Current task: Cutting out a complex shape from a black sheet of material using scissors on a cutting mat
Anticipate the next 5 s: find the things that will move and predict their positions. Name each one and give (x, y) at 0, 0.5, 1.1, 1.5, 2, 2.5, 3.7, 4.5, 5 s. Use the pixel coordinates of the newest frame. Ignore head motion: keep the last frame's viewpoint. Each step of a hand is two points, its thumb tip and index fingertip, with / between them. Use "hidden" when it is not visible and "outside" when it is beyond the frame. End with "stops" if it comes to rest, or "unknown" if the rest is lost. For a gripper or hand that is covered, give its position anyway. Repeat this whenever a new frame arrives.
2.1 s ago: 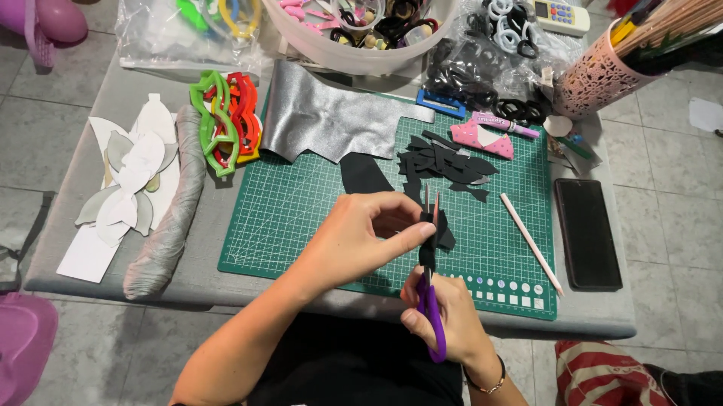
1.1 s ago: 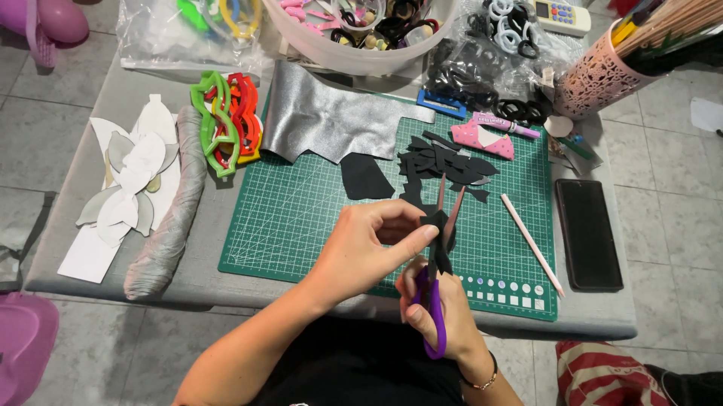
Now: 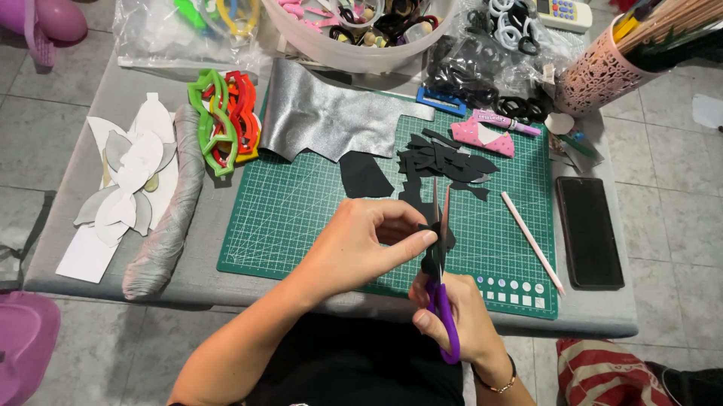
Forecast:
purple-handled scissors: (441, 274) (441, 280) (488, 268) (507, 270) (511, 255) (633, 297) (526, 240) (522, 203) (519, 198)
small black cutout shape: (432, 242) (423, 244) (411, 185) (443, 169) hidden hidden hidden hidden hidden
large irregular black sheet: (447, 237) (447, 237) (447, 237) (447, 237) (447, 237) (447, 237) (467, 182) (453, 188) (436, 211)
small gray-backed scrap: hidden hidden (420, 259) (420, 259) (469, 306) (519, 354) hidden hidden hidden
left hand: (431, 241)/(429, 241) (428, 242)/(423, 248) (409, 182)/(410, 185) (451, 181)/(440, 177) (421, 267)/(427, 254) (520, 355)/(529, 346) (456, 201)/(444, 200) (417, 175)/(427, 199) (426, 202)/(420, 209)
right hand: (415, 312)/(422, 309) (416, 315)/(428, 316) (460, 291)/(468, 304) (469, 288)/(481, 297) (472, 282)/(482, 284) (586, 327)/(582, 315) (473, 253)/(485, 252) (468, 209)/(488, 221) (463, 211)/(486, 217)

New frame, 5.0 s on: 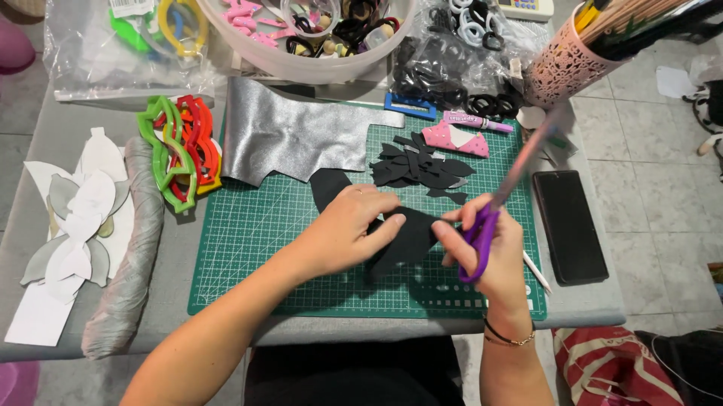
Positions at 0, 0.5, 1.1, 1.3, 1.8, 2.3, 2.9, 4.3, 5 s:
purple-handled scissors: (495, 208) (495, 219) (421, 293) (416, 288) (412, 271) (411, 273) (416, 275) (422, 277) (425, 281)
large irregular black sheet: (407, 237) (408, 210) (370, 194) (375, 201) (385, 209) (384, 209) (385, 211) (387, 225) (385, 230)
left hand: (399, 220)/(395, 226) (439, 285)/(424, 277) (393, 205)/(398, 199) (398, 209)/(390, 222) (404, 221)/(372, 243) (404, 222)/(360, 241) (404, 225)/(355, 241) (407, 241)/(346, 248) (406, 238)/(355, 250)
right hand: (439, 225)/(463, 229) (437, 227)/(464, 234) (411, 328)/(399, 321) (408, 330)/(402, 318) (395, 303)/(390, 297) (393, 306)/(393, 300) (394, 309)/(404, 307) (406, 316)/(421, 311) (406, 321)/(424, 315)

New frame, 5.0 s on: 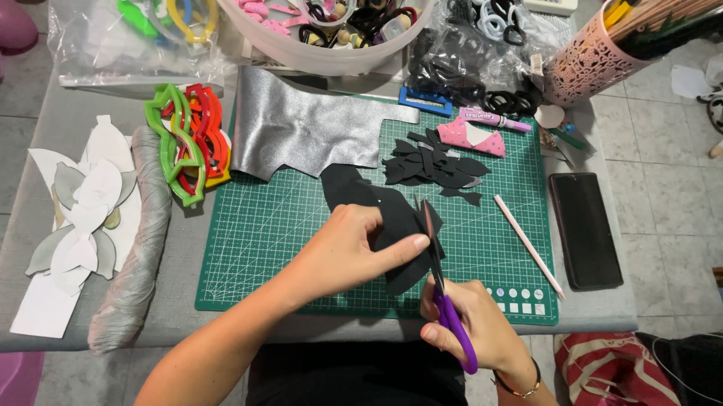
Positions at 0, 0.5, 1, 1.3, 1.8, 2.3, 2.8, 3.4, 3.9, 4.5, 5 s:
large irregular black sheet: (401, 233) (417, 253) (416, 255) (415, 257) (415, 261) (418, 264) (424, 272) (419, 270) (416, 272) (411, 281) (407, 283)
left hand: (422, 242)/(369, 253) (427, 242)/(367, 256) (425, 241)/(411, 260) (425, 240)/(408, 261) (427, 227)/(419, 245) (425, 233)/(427, 230) (427, 238)/(417, 241) (425, 235)/(416, 245) (427, 238)/(417, 246) (431, 246)/(422, 253) (427, 245)/(419, 256)
right hand: (420, 328)/(437, 321) (417, 324)/(410, 323) (413, 317)/(407, 312) (410, 316)/(407, 316) (400, 309)/(399, 307) (395, 309)/(397, 312) (405, 311)/(394, 280) (404, 311)/(402, 314) (419, 322)/(418, 336) (409, 307)/(426, 311) (413, 314)/(423, 313)

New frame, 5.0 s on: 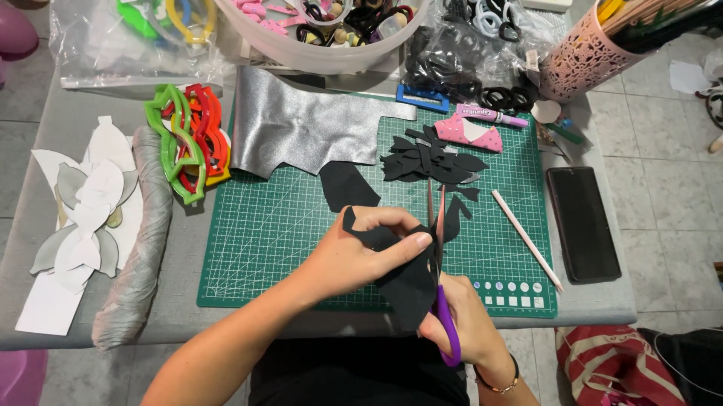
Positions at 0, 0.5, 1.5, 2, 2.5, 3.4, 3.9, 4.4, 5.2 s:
purple-handled scissors: (438, 275) (439, 278) (448, 290) (445, 285) (448, 286) (438, 279) (431, 277) (441, 274) (504, 230)
large irregular black sheet: (406, 276) (397, 279) (395, 212) (395, 215) (397, 219) (402, 219) (400, 218) (402, 220) (440, 192)
left hand: (425, 239)/(418, 250) (428, 248)/(418, 262) (412, 230)/(404, 194) (409, 236)/(410, 197) (407, 240)/(410, 201) (423, 239)/(417, 199) (422, 240)/(415, 201) (423, 240)/(416, 200) (426, 230)/(423, 199)
right hand: (413, 308)/(423, 308) (416, 309)/(433, 312) (425, 327)/(450, 325) (424, 320)/(444, 314) (432, 322)/(455, 319) (410, 314)/(432, 312) (398, 308)/(416, 311) (403, 295)/(424, 312) (444, 239)/(442, 244)

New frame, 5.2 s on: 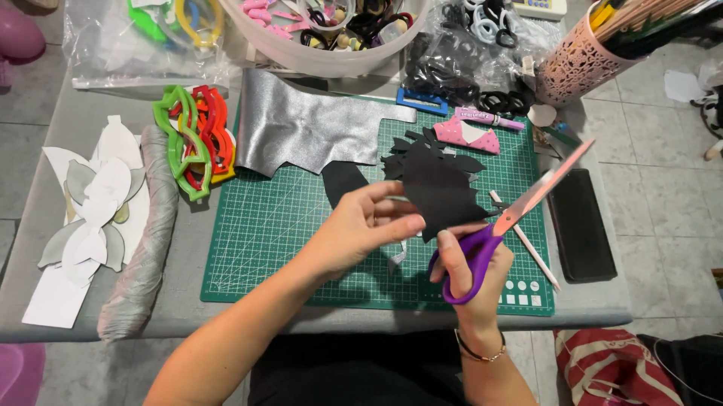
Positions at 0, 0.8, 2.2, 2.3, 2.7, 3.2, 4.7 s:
purple-handled scissors: (500, 226) (425, 300) (429, 276) (429, 276) (432, 280) (435, 281) (441, 279)
large irregular black sheet: (438, 189) (427, 195) (445, 192) (445, 192) (445, 193) (444, 205) (429, 222)
left hand: (424, 225)/(422, 197) (414, 217)/(410, 219) (424, 230)/(420, 235) (423, 231)/(419, 236) (422, 232)/(418, 238) (424, 241)/(417, 248) (421, 240)/(420, 244)
right hand: (442, 235)/(440, 240) (413, 341)/(404, 333) (403, 309)/(411, 307) (403, 312)/(412, 309) (404, 313)/(422, 315) (412, 316)/(427, 314) (419, 320)/(444, 315)

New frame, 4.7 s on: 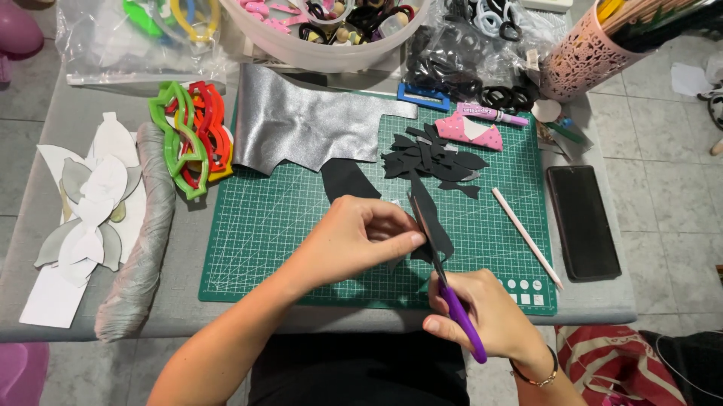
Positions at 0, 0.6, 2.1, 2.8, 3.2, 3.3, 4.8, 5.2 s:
purple-handled scissors: (442, 280) (426, 277) (428, 275) (427, 273) (424, 271) (425, 271) (427, 268) (433, 270)
large irregular black sheet: (429, 221) (433, 217) (446, 214) (444, 212) stops
left hand: (421, 240)/(420, 244) (418, 236)/(415, 242) (417, 228)/(410, 227) (416, 225)/(408, 226) (413, 223)/(407, 222) (417, 224)/(404, 232) (417, 226)/(418, 229) (426, 246)/(416, 229)
right hand: (419, 322)/(445, 316) (402, 312)/(415, 311) (404, 315)/(408, 306) (397, 310)/(417, 309) (395, 307)/(411, 303) (396, 307)/(409, 302) (404, 303)/(418, 302) (411, 310)/(424, 309)

